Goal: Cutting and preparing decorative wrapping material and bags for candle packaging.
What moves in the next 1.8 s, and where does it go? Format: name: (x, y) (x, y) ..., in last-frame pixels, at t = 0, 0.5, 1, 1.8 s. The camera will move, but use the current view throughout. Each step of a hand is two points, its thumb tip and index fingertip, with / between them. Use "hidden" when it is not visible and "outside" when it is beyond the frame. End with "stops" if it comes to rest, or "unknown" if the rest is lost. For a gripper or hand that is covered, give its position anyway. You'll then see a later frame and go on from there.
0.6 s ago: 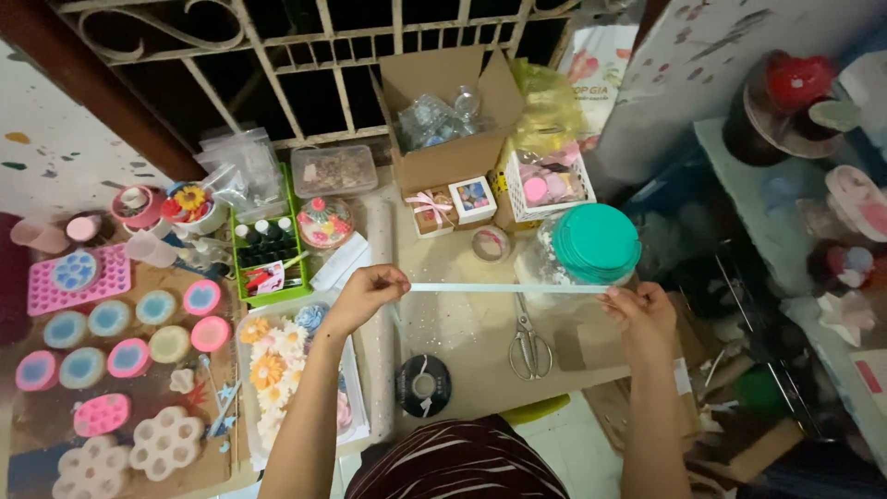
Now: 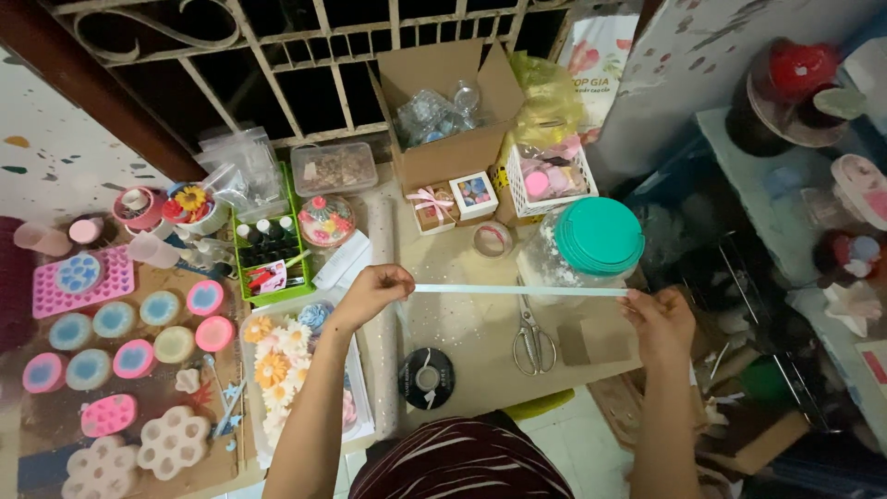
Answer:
light blue ribbon: (518, 290) (516, 293) (384, 297) (411, 307)
silver metal scissors: (531, 335) (531, 335) (529, 332) (519, 357)
left hand: (405, 291)/(410, 289) (402, 297)/(407, 296) (372, 297)/(378, 295) (402, 308)/(407, 299)
right hand: (636, 294)/(655, 298) (635, 294)/(653, 298) (529, 359)/(533, 358) (522, 370)/(524, 370)

